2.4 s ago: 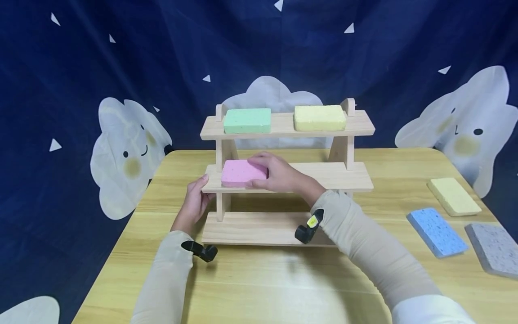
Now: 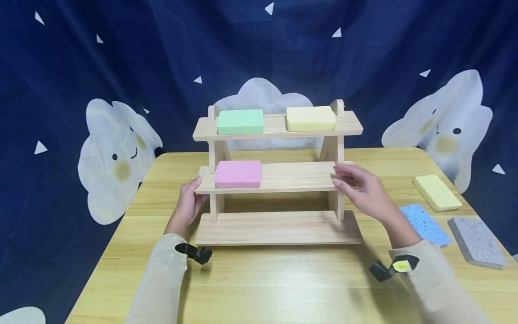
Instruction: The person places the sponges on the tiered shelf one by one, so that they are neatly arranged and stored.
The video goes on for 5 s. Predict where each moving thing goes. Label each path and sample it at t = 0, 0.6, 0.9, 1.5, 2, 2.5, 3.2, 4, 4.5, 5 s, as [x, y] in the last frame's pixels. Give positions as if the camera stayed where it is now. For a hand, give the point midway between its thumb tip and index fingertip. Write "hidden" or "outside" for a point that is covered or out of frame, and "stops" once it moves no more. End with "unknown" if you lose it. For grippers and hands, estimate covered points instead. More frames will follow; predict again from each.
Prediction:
blue speckled sponge: [425, 224] [425, 224] [425, 224] [422, 226] [423, 226] [422, 225] [416, 216] [404, 195] [380, 186] [350, 176]
right hand: [335, 174] [406, 196] [430, 209] [443, 226] [435, 232] [433, 233] [430, 224] [420, 201] [393, 191] [360, 182]

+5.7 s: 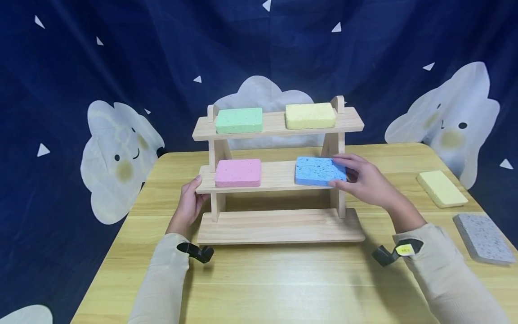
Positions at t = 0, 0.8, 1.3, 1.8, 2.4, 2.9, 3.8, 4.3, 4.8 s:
right hand: [330, 171] [320, 168] [321, 168] [335, 168] [362, 174] [391, 186] [456, 207] [492, 220] [502, 234]

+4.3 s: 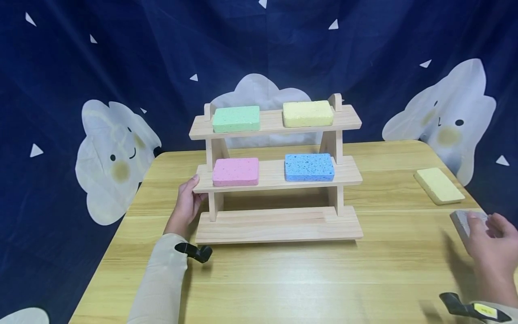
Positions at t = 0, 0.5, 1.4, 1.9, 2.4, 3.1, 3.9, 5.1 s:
gray speckled sponge: [479, 234] [479, 234] [480, 233] [469, 230] [442, 223] [415, 213] [381, 215] [287, 220]
right hand: [489, 216] [498, 230] [490, 240] [480, 239] [454, 226] [425, 217] [391, 217] [291, 220]

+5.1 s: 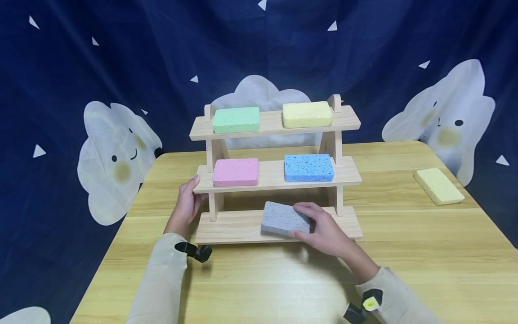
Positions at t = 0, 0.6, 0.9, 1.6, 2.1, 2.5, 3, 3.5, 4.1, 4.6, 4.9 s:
gray speckled sponge: [287, 220] [256, 218] [248, 219] [239, 222] stops
right hand: [290, 220] [259, 218] [250, 219] [242, 223] [242, 223] [256, 221] [283, 218] [311, 217] [347, 206] [391, 192] [419, 186]

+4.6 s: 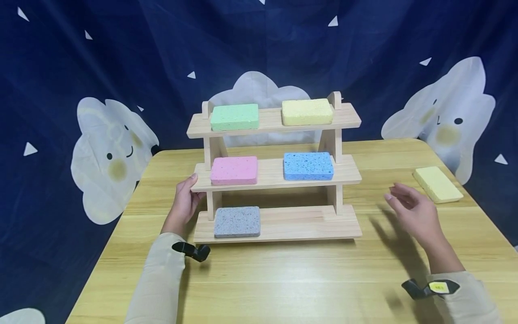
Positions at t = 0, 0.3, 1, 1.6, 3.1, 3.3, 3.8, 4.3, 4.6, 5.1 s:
pale yellow sponge: [438, 184] [438, 184] [438, 184] [438, 184] [431, 183] [428, 185] [419, 191] [404, 200] [394, 203] [384, 208]
right hand: [391, 191] [419, 185] [448, 182] [454, 187] [440, 200] [438, 201] [433, 208] [414, 210] [407, 211] [397, 216]

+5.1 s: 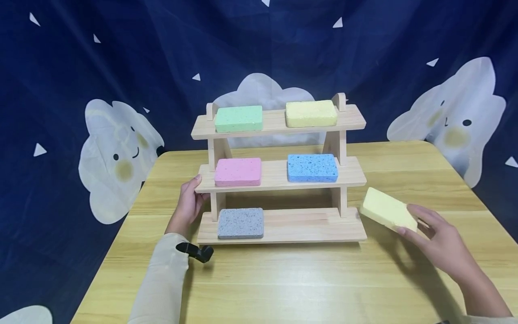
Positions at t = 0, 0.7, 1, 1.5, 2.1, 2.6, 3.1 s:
pale yellow sponge: [389, 211] [370, 220] [354, 221] [318, 223] [309, 223] stops
right hand: [403, 219] [382, 227] [366, 228] [330, 226] [319, 224] [318, 225] [328, 217]

